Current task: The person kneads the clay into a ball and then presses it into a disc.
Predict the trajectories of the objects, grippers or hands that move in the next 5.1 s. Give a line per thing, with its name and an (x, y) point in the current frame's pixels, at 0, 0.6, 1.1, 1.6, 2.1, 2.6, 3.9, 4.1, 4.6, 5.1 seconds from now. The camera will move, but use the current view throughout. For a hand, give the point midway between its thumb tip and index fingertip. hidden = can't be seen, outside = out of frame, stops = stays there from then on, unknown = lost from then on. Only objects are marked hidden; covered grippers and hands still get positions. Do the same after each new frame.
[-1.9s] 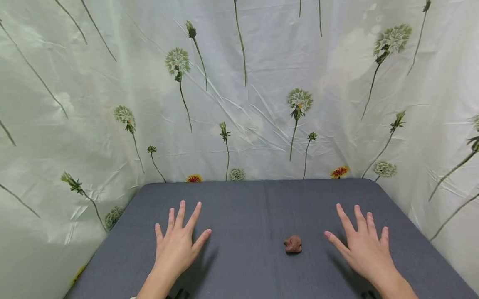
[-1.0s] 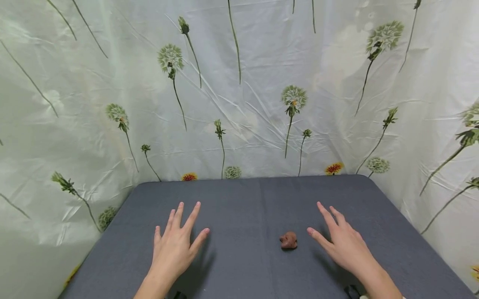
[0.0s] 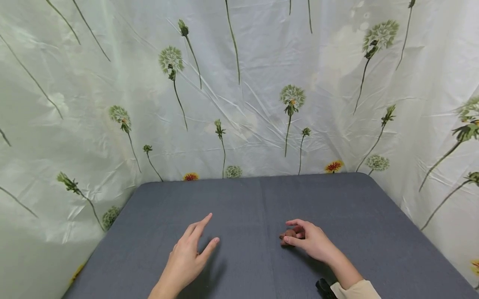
brown lump of clay: (288, 238) (283, 231) (257, 217) (248, 217) (252, 218) (256, 218) (245, 222) (247, 221) (253, 219) (251, 216)
left hand: (214, 228) (222, 227) (238, 202) (241, 188) (243, 187) (248, 191) (234, 185) (231, 184) (241, 185) (239, 185)
right hand: (283, 233) (279, 227) (256, 212) (244, 209) (251, 194) (261, 185) (248, 191) (241, 194) (256, 186) (253, 185)

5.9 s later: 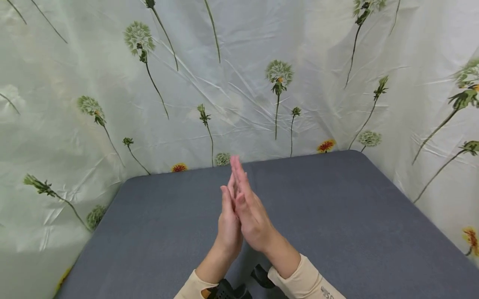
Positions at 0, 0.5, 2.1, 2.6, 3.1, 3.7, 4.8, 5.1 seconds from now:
brown lump of clay: hidden hidden hidden (208, 214) hidden hidden (237, 215) (211, 219)
left hand: (222, 175) (205, 169) (218, 168) (180, 165) (215, 176) unknown
right hand: (235, 176) (220, 190) (226, 181) (206, 205) (234, 178) (224, 189) (237, 177) (213, 197)

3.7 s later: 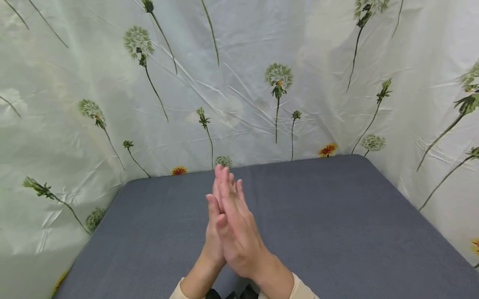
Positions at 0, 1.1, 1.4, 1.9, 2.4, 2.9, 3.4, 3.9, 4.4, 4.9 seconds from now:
brown lump of clay: hidden (231, 220) (205, 224) (228, 217) (224, 216) (228, 217) (232, 218) (219, 223) (204, 225) (239, 219)
right hand: (218, 192) (232, 180) (206, 200) (232, 179) (225, 185) (211, 196) (234, 179) (216, 195) (212, 198) (242, 177)

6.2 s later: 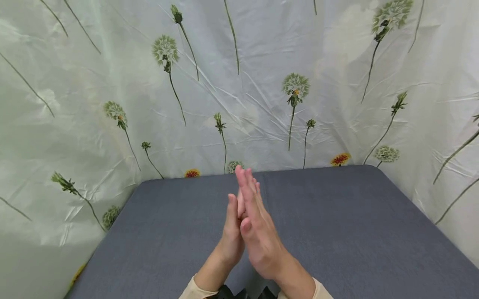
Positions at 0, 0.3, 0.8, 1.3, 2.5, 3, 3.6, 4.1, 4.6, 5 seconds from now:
brown lump of clay: (244, 217) (245, 218) (258, 220) hidden (252, 215) (250, 215) (248, 214) (239, 214) (231, 214) (257, 214)
left hand: (230, 178) (219, 176) (238, 182) (213, 173) (229, 178) (228, 179) (227, 180) (233, 181) (211, 173) (233, 182)
right hand: (241, 192) (248, 185) (255, 180) (233, 195) (251, 183) (243, 189) (246, 187) (250, 184) (233, 198) (254, 183)

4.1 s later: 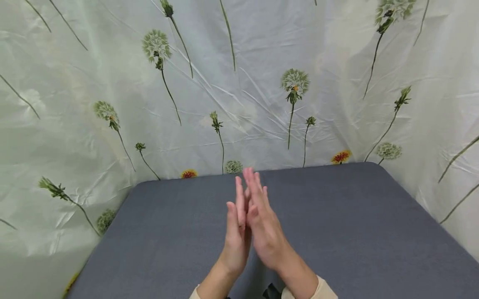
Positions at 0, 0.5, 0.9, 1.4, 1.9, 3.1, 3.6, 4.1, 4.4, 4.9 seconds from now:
brown lump of clay: (236, 222) (227, 221) (255, 221) (247, 222) (240, 223) (251, 220) (244, 219) (259, 223) (231, 225) (261, 220)
left hand: (230, 186) (205, 178) (230, 186) (223, 185) (216, 182) (236, 187) (220, 179) (234, 189) (210, 180) (243, 193)
right hand: (247, 189) (229, 204) (252, 188) (240, 198) (242, 194) (258, 185) (252, 189) (267, 182) (241, 200) (265, 181)

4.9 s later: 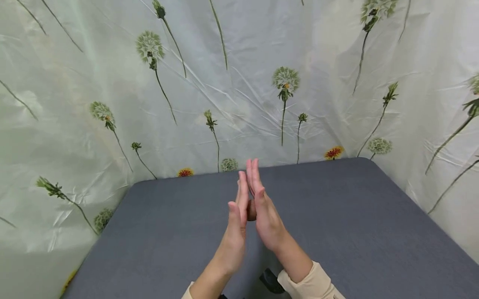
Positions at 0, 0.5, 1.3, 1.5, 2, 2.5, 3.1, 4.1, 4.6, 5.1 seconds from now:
brown lump of clay: (251, 210) (229, 208) (236, 211) (245, 216) (238, 215) (230, 216) (240, 214) (229, 213) (234, 212) (251, 211)
left hand: (234, 184) (213, 172) (220, 179) (226, 189) (220, 181) (201, 178) (216, 182) (212, 179) (213, 180) (231, 186)
right hand: (256, 173) (232, 190) (239, 184) (248, 178) (241, 189) (235, 197) (243, 187) (231, 196) (240, 188) (254, 177)

